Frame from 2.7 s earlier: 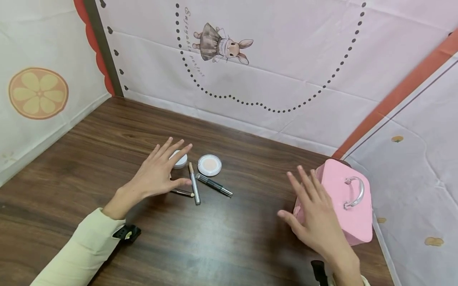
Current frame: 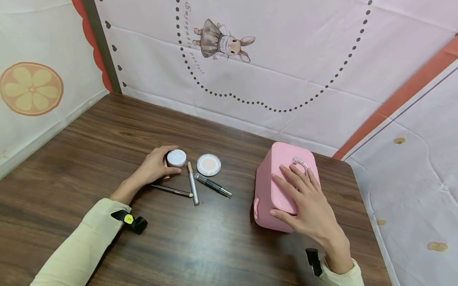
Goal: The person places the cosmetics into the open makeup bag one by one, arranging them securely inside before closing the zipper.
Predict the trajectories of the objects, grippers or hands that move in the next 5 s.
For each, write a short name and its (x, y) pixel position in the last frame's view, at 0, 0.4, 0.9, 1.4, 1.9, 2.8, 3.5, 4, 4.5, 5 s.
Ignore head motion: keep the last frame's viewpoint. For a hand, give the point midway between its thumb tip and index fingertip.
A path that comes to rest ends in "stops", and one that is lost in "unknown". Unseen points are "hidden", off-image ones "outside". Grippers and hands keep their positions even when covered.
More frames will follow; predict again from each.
pink makeup case: (286, 187) (283, 185) (284, 186) (285, 186) (288, 187) (301, 190) stops
small round white-lidded jar: (177, 159) (176, 158) (176, 159) (176, 159) (176, 158) (180, 155) (191, 156) (204, 156) (222, 161) (239, 163)
left hand: (175, 158) (176, 158) (175, 158) (175, 158) (175, 157) (179, 154) (189, 156) (203, 156) (220, 160) (239, 164)
right hand: (269, 196) (263, 200) (265, 202) (271, 198) (308, 191) (364, 194) (377, 200) (381, 203) stops

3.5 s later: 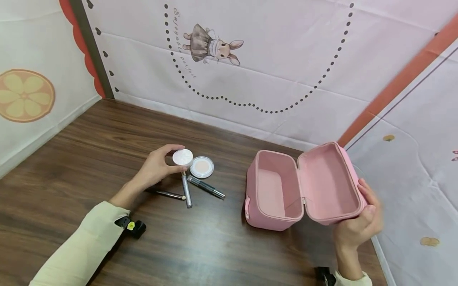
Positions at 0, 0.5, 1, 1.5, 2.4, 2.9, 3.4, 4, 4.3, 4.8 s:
small round white-lidded jar: (182, 158) (196, 158) (213, 162) (231, 164) (254, 166) (270, 171) (277, 177) (282, 190) (282, 195) (287, 201)
left hand: (181, 159) (195, 158) (212, 161) (230, 165) (253, 167) (269, 173) (276, 179) (281, 191) (281, 196) (281, 202)

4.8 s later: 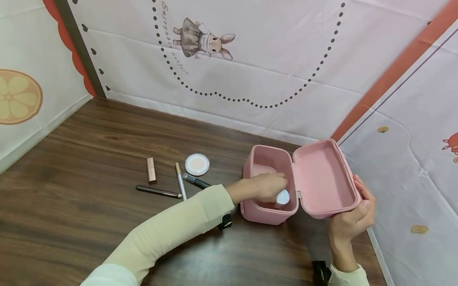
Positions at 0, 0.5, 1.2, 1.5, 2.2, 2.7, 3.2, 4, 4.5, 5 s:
small round white-lidded jar: (282, 197) (281, 198) (278, 204) (278, 205) (277, 207) (272, 206) stops
left hand: (277, 198) (274, 198) (272, 199) (271, 200) (270, 201) (275, 199) (273, 187) (222, 154) (214, 153) (209, 156)

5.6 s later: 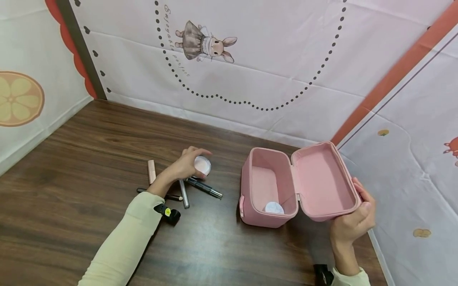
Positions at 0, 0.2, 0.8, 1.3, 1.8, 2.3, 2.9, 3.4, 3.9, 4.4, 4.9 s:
round powder compact: (201, 166) (201, 166) (200, 167) (200, 168) (202, 168) (207, 166) (211, 165) (216, 162) (223, 162) (233, 163) (250, 169)
left hand: (206, 166) (204, 167) (198, 167) (199, 168) (201, 166) (206, 165) (210, 163) (216, 161) (223, 161) (233, 162) (250, 169)

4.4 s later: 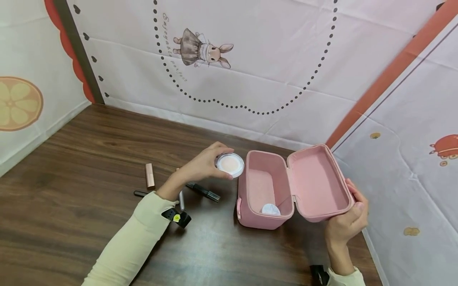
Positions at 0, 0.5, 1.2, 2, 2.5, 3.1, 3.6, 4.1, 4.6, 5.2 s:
round powder compact: (230, 165) (246, 171) (265, 179) (272, 185) (275, 190) (274, 192) (271, 193) (270, 194) (265, 197) (264, 198)
left hand: (230, 165) (247, 171) (266, 180) (271, 186) (273, 192) (269, 193) (267, 192) (264, 195) (267, 189) (268, 187)

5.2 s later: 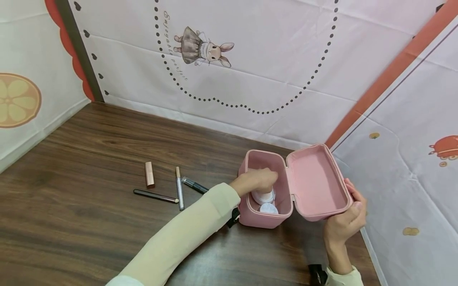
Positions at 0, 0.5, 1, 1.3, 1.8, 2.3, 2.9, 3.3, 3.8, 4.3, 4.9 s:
rose-gold lipstick tube: (149, 174) (149, 174) (149, 174) (149, 174) (149, 174) (149, 174) (149, 175) (150, 179) (150, 176) (152, 168) (166, 153)
left hand: (267, 187) (267, 188) (261, 169) (227, 159) (170, 147) (151, 155) (147, 172) (145, 178) (145, 177) (145, 168) (159, 154)

